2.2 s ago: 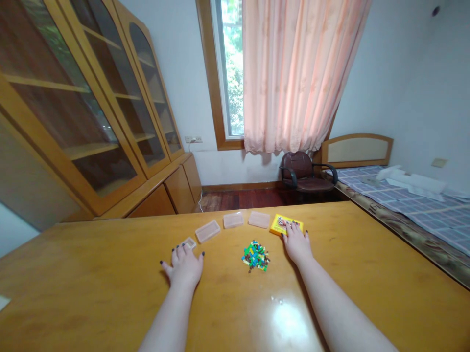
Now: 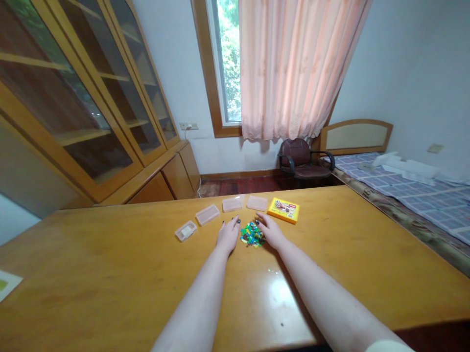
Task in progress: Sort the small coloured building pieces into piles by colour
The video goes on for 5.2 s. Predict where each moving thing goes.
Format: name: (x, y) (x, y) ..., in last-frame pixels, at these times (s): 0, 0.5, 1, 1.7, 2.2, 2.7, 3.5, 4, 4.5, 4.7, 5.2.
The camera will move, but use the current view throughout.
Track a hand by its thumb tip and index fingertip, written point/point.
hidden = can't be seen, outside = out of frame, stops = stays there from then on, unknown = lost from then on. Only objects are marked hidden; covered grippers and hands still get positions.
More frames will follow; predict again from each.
left hand: (239, 225)/(239, 218) (254, 240)/(257, 227) (250, 238)/(251, 224) (248, 236)/(248, 223) (248, 234)/(247, 222) (247, 232)/(248, 225) (248, 234)/(250, 228) (248, 233)/(247, 221) (249, 236)/(249, 223) (249, 235)/(250, 225) (245, 231)/(248, 224)
right hand: (256, 224)/(253, 214) (267, 223)/(261, 220) (261, 233)/(256, 226) (258, 234)/(256, 225) (255, 234)/(254, 222) (253, 235)/(252, 221) (253, 235)/(252, 223) (253, 233)/(254, 221) (259, 231)/(257, 226) (255, 233)/(253, 221) (255, 235)/(253, 224)

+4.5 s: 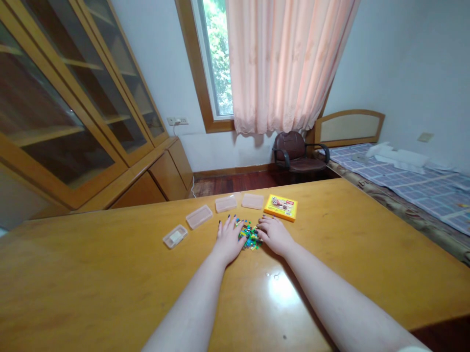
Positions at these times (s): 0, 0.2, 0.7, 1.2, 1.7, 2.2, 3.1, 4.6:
left hand: (245, 238)/(245, 223) (246, 237)/(246, 225) (241, 233)/(245, 224) (248, 240)/(249, 226) (249, 240)/(251, 227) (249, 241)/(250, 227) (250, 241)/(256, 233) (246, 237)/(248, 229)
right hand: (256, 231)/(254, 226) (252, 234)/(250, 221) (252, 237)/(249, 224) (263, 227)/(260, 222) (261, 233)/(255, 225) (261, 234)/(256, 229) (266, 234)/(258, 232) (262, 233)/(258, 227)

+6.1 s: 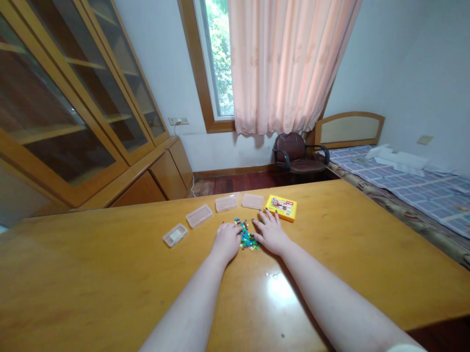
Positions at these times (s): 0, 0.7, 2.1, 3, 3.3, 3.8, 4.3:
right hand: (252, 235)/(252, 221) (252, 239)/(250, 227) (253, 241)/(251, 236) (253, 239)/(251, 226) (252, 241)/(250, 234) (255, 235)/(255, 228) (254, 237)/(253, 229)

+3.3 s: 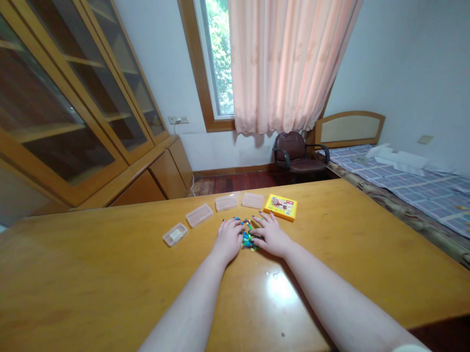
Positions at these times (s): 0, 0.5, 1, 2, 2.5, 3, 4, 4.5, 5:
right hand: (252, 240)/(250, 233) (255, 234)/(255, 227) (254, 236)/(253, 228) (253, 238)/(251, 229) (255, 234)/(252, 227) (255, 236)/(251, 233) (255, 236)/(252, 228) (256, 232)/(256, 226) (255, 235)/(253, 228)

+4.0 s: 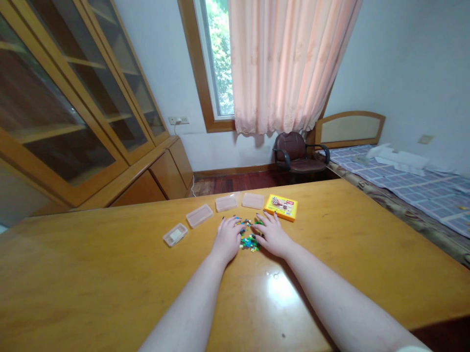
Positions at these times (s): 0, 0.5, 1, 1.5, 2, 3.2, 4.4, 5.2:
right hand: (255, 236)/(252, 229) (256, 232)/(256, 226) (256, 235)/(253, 229) (263, 233)/(257, 235) (260, 236)/(253, 235) (270, 219)/(268, 228) (258, 235)/(252, 229) (254, 236)/(250, 225)

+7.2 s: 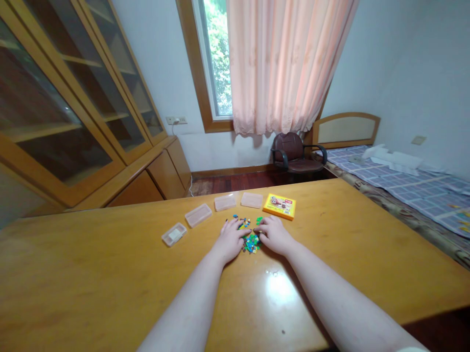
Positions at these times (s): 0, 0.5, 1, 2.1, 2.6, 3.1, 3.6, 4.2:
left hand: (240, 238)/(250, 231) (238, 234)/(247, 232) (239, 237)/(249, 233) (242, 240)/(254, 238) (237, 234)/(247, 232) (238, 234)/(243, 238) (232, 231)/(239, 232) (234, 233)/(241, 236)

